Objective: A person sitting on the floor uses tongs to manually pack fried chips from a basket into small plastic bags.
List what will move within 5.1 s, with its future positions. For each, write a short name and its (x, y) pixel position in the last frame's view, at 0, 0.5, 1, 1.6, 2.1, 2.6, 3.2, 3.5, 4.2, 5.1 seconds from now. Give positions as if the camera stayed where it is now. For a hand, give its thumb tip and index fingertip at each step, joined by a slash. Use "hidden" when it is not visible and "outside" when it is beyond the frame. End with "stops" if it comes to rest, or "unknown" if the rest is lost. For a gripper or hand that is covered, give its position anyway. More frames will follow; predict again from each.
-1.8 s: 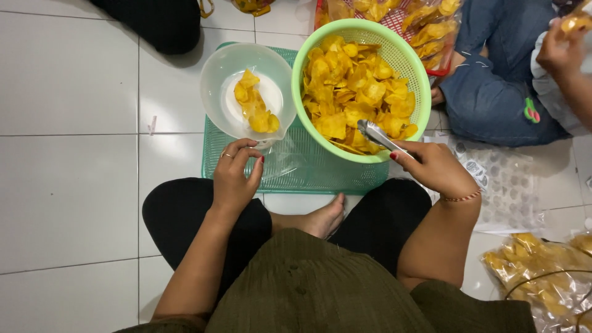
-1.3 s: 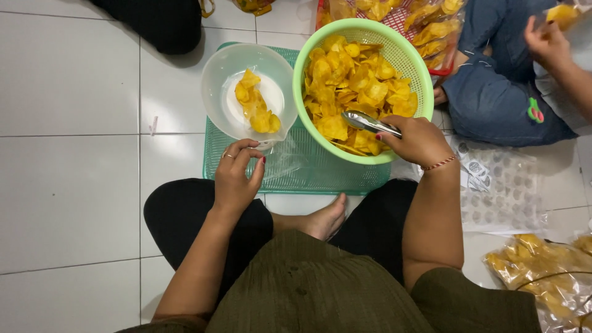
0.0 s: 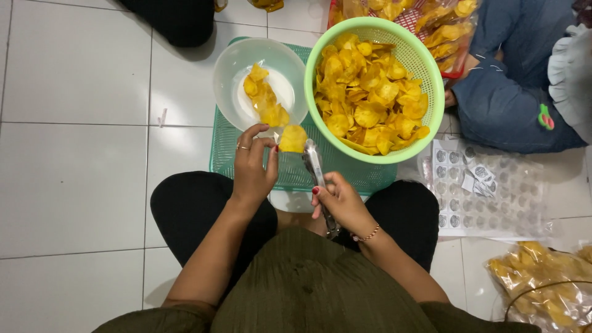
metal tongs: (318, 183) (311, 178) (316, 169) (316, 169) (316, 169) (358, 172) (347, 184) (356, 178) (379, 180) (441, 162)
small plastic bag of chips: (269, 105) (271, 113) (269, 115) (269, 113) (270, 105) (271, 101) (267, 104) (284, 114) (356, 189) (414, 177)
yellow fried chip: (293, 139) (290, 125) (285, 131) (286, 124) (279, 115) hidden hidden hidden hidden hidden
left hand: (274, 146)/(276, 148) (297, 154)/(296, 156) (293, 154)/(292, 155) (294, 154)/(293, 155) (286, 149)/(285, 150) (268, 156)/(282, 128) (275, 129)/(279, 130) (260, 100)/(255, 97) (353, 180)/(355, 179) (355, 169)/(361, 161)
right hand: (317, 188)/(316, 181) (309, 180)/(311, 171) (315, 181)/(316, 168) (317, 178)/(317, 168) (322, 183)/(320, 171) (369, 181)/(348, 181) (357, 197)/(342, 178) (362, 196)/(355, 199) (365, 214)/(374, 164) (432, 180)/(438, 156)

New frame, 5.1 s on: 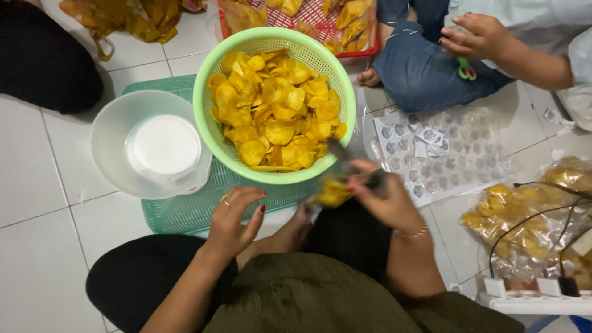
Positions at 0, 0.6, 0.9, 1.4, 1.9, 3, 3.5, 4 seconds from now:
metal tongs: (356, 168) (432, 21) (375, 24) (366, 102) (364, 130) (422, 129) (403, 151) (397, 170)
small plastic bag of chips: (333, 191) (388, 42) (359, 28) (362, 42) stops
small clear plastic bag: hidden hidden hidden hidden hidden (406, 122) (364, 176) (365, 193)
left hand: (262, 205)/(265, 196) (258, 172)/(263, 165) (256, 179)/(259, 169) (258, 172)/(265, 168) (257, 178)/(265, 173) (249, 223)/(257, 217) (344, 242)/(354, 224) (355, 222)/(355, 191)
right hand: (352, 188)/(353, 163) (410, 43)/(424, 22) (368, 44)/(375, 27) (362, 117)/(368, 116) (361, 135)/(366, 137) (394, 133)/(407, 125) (379, 149)/(393, 144) (372, 181)/(376, 172)

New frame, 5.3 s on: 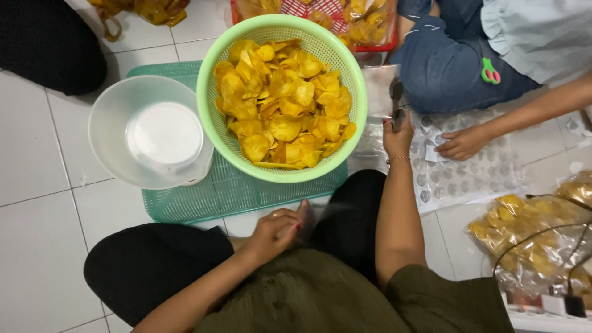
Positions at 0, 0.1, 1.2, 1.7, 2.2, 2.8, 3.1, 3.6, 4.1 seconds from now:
metal tongs: (397, 102) (384, 105) (373, 171) (294, 195) (285, 197) (289, 193) (288, 199) (282, 199) (254, 217)
small clear plastic bag: (319, 217) (296, 204) (153, 169) (173, 171) (161, 169) (184, 196) (189, 206) (181, 203) (173, 244)
left hand: (298, 227)/(300, 228) (287, 229)/(288, 231) (198, 207)/(164, 178) (212, 218)/(203, 185) (216, 212)/(213, 205) (231, 221)/(223, 201) (229, 229)/(219, 206) (224, 244)/(175, 191) (161, 281)/(112, 207)
right hand: (385, 124)/(391, 113) (376, 124)/(384, 113) (346, 169)/(349, 155) (255, 218)/(263, 195) (243, 227)/(252, 200) (247, 219)/(258, 195) (246, 222)/(255, 200) (241, 224)/(250, 203) (220, 241)/(226, 215)

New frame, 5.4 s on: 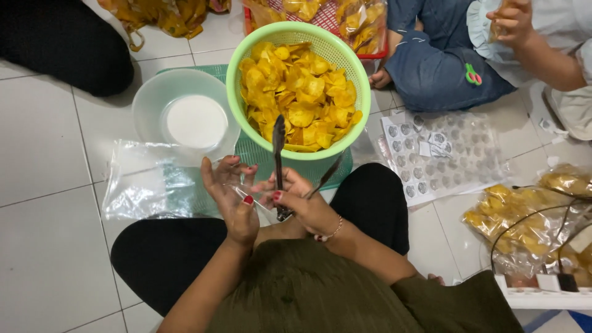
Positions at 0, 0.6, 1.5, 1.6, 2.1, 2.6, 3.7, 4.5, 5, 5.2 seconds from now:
metal tongs: (294, 176) (294, 181) (287, 193) (286, 194) (289, 185) (286, 188) (283, 191) (367, 156) (359, 138) (336, 143)
small clear plastic bag: (176, 182) (226, 181) (218, 192) (214, 188) (221, 179) (209, 180) (189, 165) (200, 169) (198, 153) (195, 150)
left hand: (253, 196)/(204, 158) (231, 187)/(199, 149) (208, 190)/(181, 147) (207, 190)/(180, 144) (226, 197)/(202, 151) (226, 195)/(204, 156) (220, 179)/(205, 154) (196, 169)/(189, 150) (199, 146)/(191, 126) (198, 142)/(190, 120)
right hand: (275, 193)/(271, 178) (289, 190)/(271, 188) (283, 209)/(266, 203) (281, 211)/(265, 206) (296, 194)/(272, 194) (283, 202)/(263, 196) (281, 201)/(259, 199) (407, 145)/(350, 140) (379, 148)/(340, 151) (345, 161)/(338, 152)

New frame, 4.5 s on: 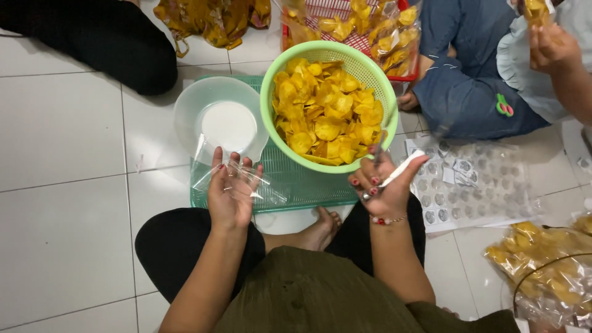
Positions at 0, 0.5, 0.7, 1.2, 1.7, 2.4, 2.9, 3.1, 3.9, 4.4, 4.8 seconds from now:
metal tongs: (388, 166) (381, 149) (358, 152) (371, 129) (381, 139) (348, 183) (331, 183) (329, 178) (308, 185) (342, 168) (328, 139)
small clear plastic bag: (227, 166) (226, 151) (225, 149) (213, 157) (215, 150) (209, 141) (226, 151) (229, 154) (265, 161) (260, 146) (274, 157)
yellow fried chip: hidden hidden hidden hidden (336, 119) (298, 171) (285, 168) (284, 161) (264, 158) (250, 140) (264, 146)
left hand: (223, 166)/(218, 148) (228, 145)/(222, 126) (228, 141)/(222, 120) (216, 155)/(211, 136) (221, 148)/(214, 129) (242, 145)/(223, 118) (246, 148)/(229, 119) (247, 152)/(230, 122) (278, 164)/(279, 142) (253, 139)/(269, 126) (264, 142)/(291, 138)
right hand: (430, 159)/(373, 150) (401, 160)/(362, 160) (366, 170)/(360, 161) (369, 140)/(380, 126) (382, 150)/(386, 140) (362, 193)/(356, 181) (346, 196)/(340, 182) (340, 194)/(336, 180) (313, 198)/(308, 190) (327, 185)/(327, 178) (309, 158)/(311, 137)

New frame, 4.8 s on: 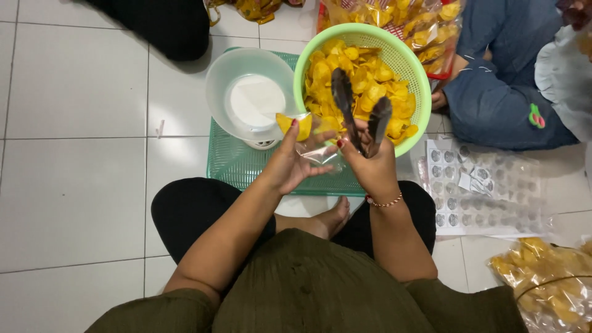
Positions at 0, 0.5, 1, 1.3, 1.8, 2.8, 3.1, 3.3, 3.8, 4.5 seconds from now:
metal tongs: (363, 125) (353, 126) (348, 141) (326, 145) (322, 120) (345, 105) (357, 153) (319, 186) (385, 117) (390, 120)
small clear plastic bag: (303, 137) (299, 138) (285, 143) (288, 143) (294, 136) (280, 134) (277, 133) (277, 132) (274, 138) (270, 141)
yellow fried chip: (293, 125) (288, 125) (269, 126) (274, 127) (284, 127) (264, 120) (259, 118) (261, 121) (259, 122) (255, 125)
left hand: (294, 121)/(321, 120) (298, 129)/(307, 142) (249, 103)/(260, 102) (254, 97)/(264, 100) (239, 106)/(278, 108) (253, 103)/(264, 100) (248, 101)/(262, 98) (249, 101)/(269, 101) (247, 105)/(265, 105) (235, 103)/(257, 113)
right hand: (341, 141)/(345, 120) (331, 142)/(336, 123) (323, 154)/(325, 134) (321, 148)/(326, 116) (315, 114)/(313, 92) (322, 127)/(333, 94) (335, 166)/(338, 136) (310, 156)/(310, 145) (372, 133)/(382, 118) (386, 131)/(408, 120)

